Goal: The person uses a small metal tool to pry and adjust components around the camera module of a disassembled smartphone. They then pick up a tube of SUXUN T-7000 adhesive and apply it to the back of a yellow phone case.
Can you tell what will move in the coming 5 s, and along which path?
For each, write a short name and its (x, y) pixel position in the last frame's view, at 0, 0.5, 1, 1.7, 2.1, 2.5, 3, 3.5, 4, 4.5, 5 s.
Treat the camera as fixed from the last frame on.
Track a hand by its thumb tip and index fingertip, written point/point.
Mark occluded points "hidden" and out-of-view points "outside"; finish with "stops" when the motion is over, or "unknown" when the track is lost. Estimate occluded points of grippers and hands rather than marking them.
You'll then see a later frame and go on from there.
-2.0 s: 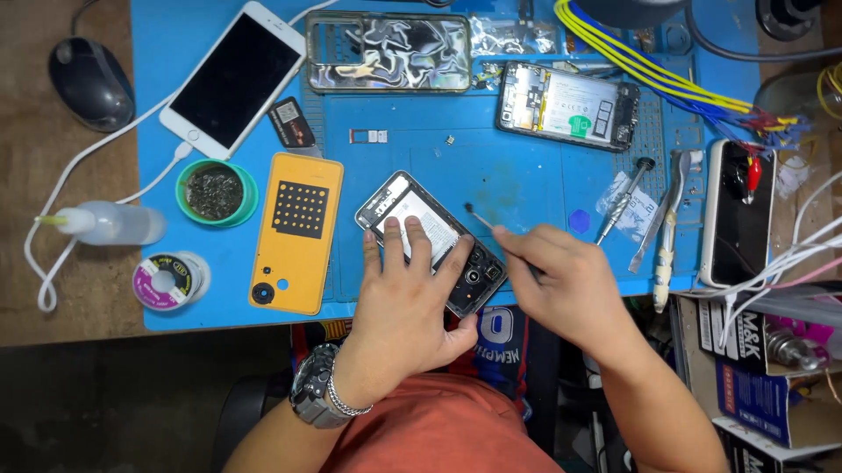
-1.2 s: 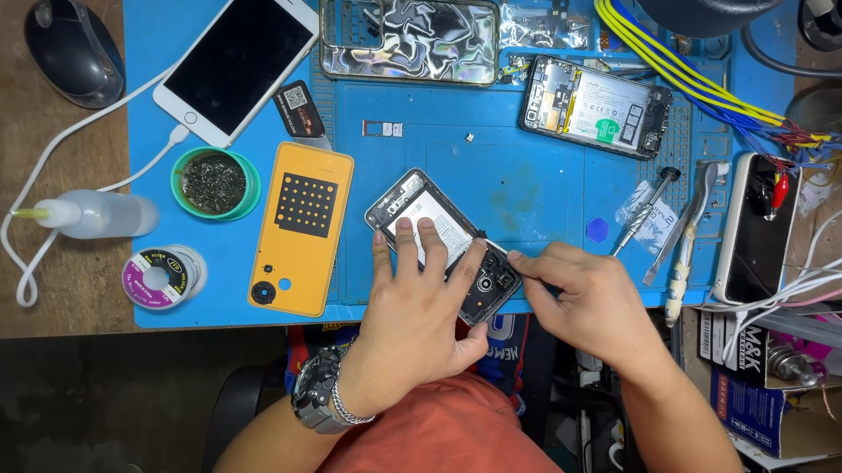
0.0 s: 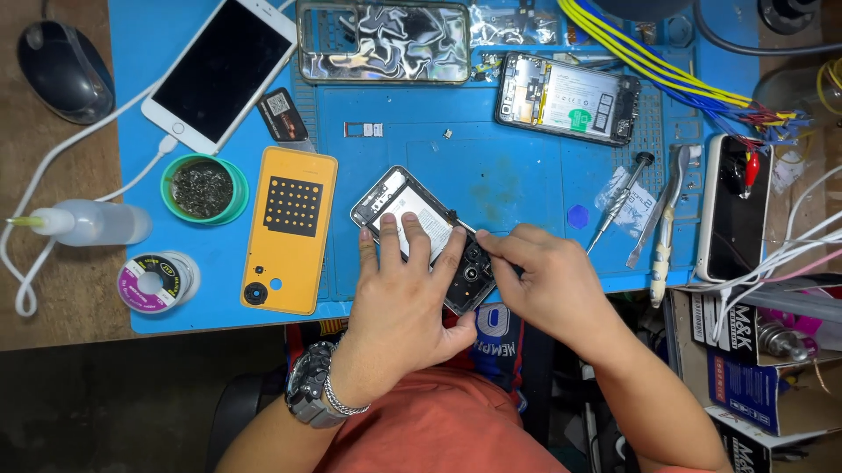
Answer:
metal tweezers: (476, 234) (490, 248) (480, 237) (484, 239) (489, 244) (476, 233) (485, 238) (471, 227) (484, 230) (478, 237) (482, 240)
right hand: (501, 254)/(478, 239) (510, 271)/(488, 250) (504, 262)/(481, 243) (508, 258)/(486, 245) (510, 266)/(491, 250) (500, 254)/(478, 237) (504, 264)/(487, 242) (495, 251)/(472, 231) (504, 256)/(486, 232) (500, 261)/(482, 244) (509, 268)/(487, 243)

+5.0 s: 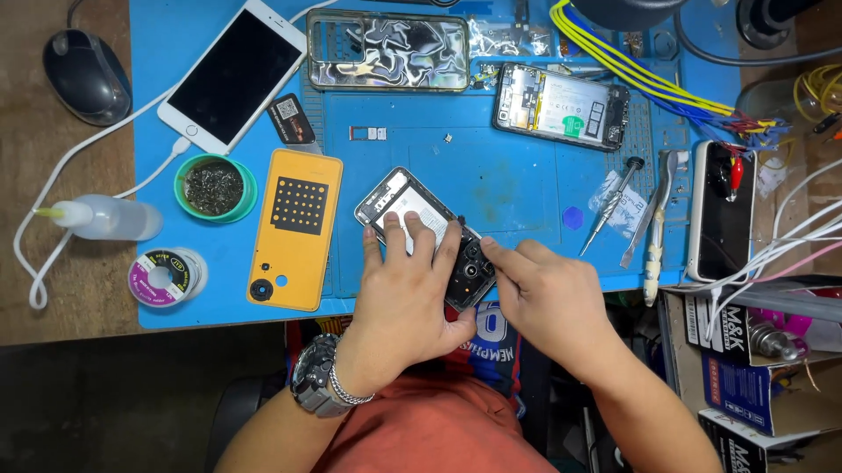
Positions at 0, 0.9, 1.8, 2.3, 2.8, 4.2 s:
metal tweezers: (480, 239) (476, 232) (464, 221) (472, 229) (477, 233) (466, 212)
right hand: (506, 265)/(485, 242) (503, 253)/(477, 234) (491, 241)/(466, 223) (503, 249)/(475, 235) (501, 251)/(479, 236) (485, 234)/(468, 216)

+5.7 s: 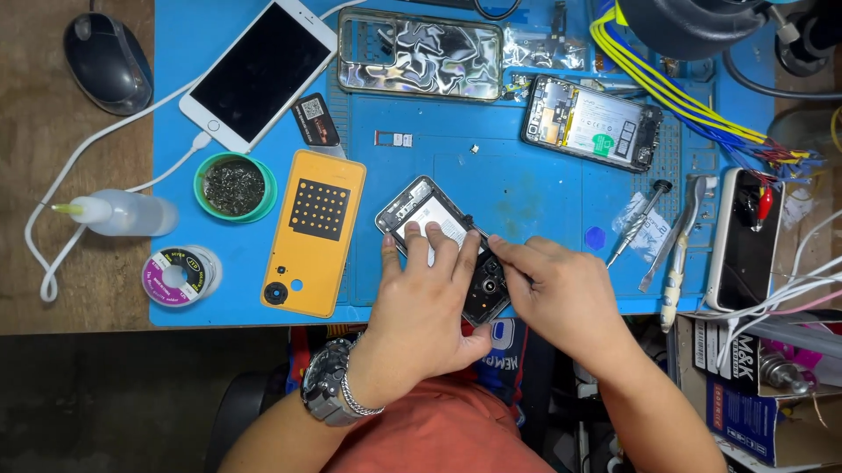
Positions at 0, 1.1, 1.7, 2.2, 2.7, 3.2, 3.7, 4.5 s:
metal tweezers: (488, 238) (482, 233) (485, 235) (483, 231) (482, 227) (482, 229) (479, 227) (477, 222)
right hand: (514, 262)/(490, 240) (508, 254)/(485, 240) (508, 256)/(488, 240) (507, 251)/(486, 237) (508, 246)/(485, 234) (496, 251)/(482, 236) (506, 249)/(480, 232) (500, 238)/(478, 234)

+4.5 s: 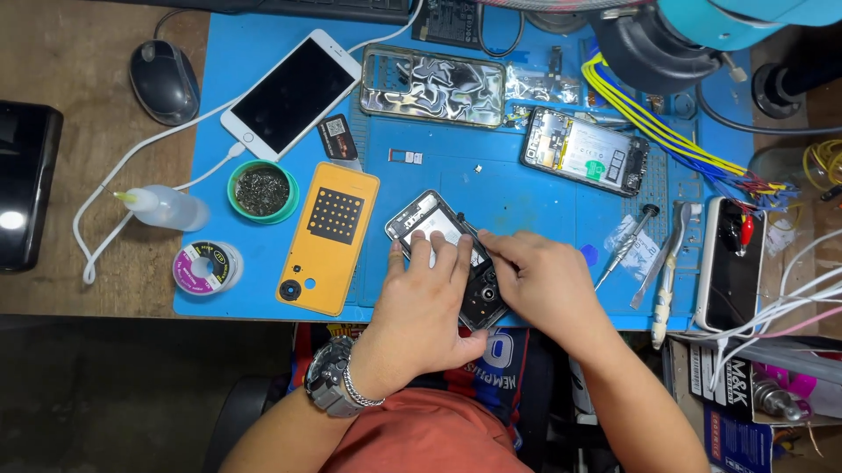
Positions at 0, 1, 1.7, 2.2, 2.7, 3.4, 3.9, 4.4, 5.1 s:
metal tweezers: (478, 233) (467, 202) (468, 226) (465, 218) (465, 206) (468, 225) (461, 217) (463, 219) (454, 208)
right hand: (498, 248)/(479, 245) (483, 223)/(464, 212) (488, 251)/(470, 232) (485, 236)/(469, 229) (480, 227)/(464, 215) (487, 242)/(470, 238) (484, 236)/(467, 233) (485, 238)/(469, 237) (477, 225)/(460, 220)

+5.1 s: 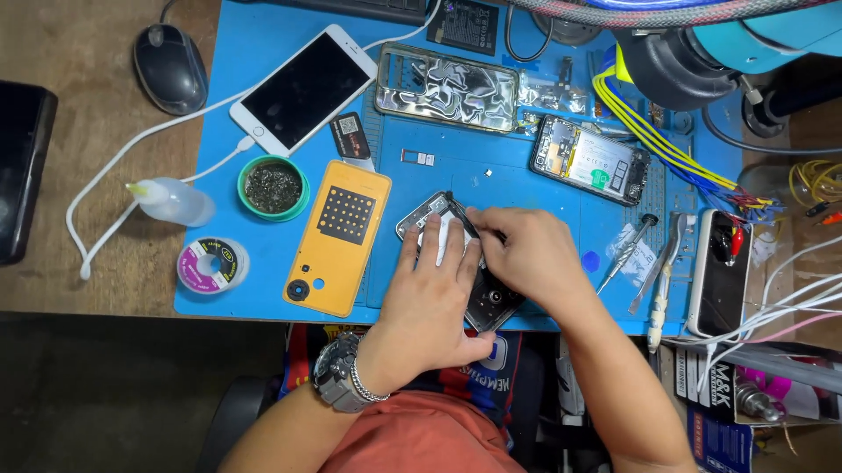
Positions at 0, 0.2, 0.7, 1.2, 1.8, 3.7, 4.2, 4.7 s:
metal tweezers: (466, 210) (463, 210) (472, 218) (461, 208) (525, 244) hidden hidden hidden
disassembled smartphone with white battery and black camera module: (459, 263) (459, 263) (455, 263) (459, 264) (466, 266) (482, 267) (454, 259) (454, 259)
left hand: (486, 338)/(474, 241) (484, 336)/(473, 241) (485, 338)/(474, 241) (489, 342)/(474, 245) (465, 226)/(466, 199) (475, 201)/(460, 212) (425, 330)/(407, 327) outside
right hand: (488, 228)/(470, 223) (481, 226)/(465, 219) (489, 240)/(471, 233) (484, 231)/(466, 223) (538, 268)/(531, 250) unknown

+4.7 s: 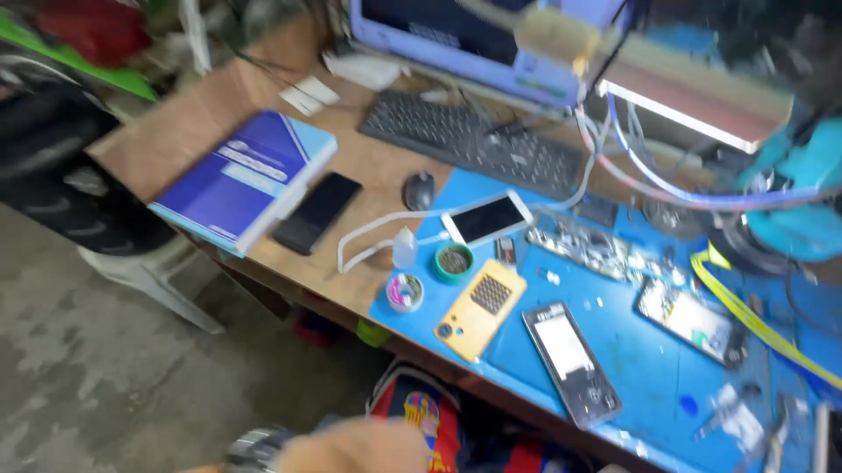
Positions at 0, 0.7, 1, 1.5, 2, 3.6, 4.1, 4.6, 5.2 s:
metal tweezers: hidden (648, 386) (661, 402) stops
yellow phone back cover: (480, 310) (480, 307) (490, 312) (591, 386) (605, 372) stops
SUXUN T-7000 adhesive tube: hidden hidden hidden hidden hidden hidden hidden outside (600, 470)
left hand: outside/(385, 467) (485, 363)/(458, 317) (488, 354)/(460, 321) (530, 394)/(547, 350) (477, 374)/(469, 356) (553, 374)/(564, 364) (518, 366)/(525, 359) outside (534, 422)/(510, 432)
right hand: (649, 453)/(642, 457) (637, 386)/(644, 369) (652, 443)/(662, 431) outside outside unknown

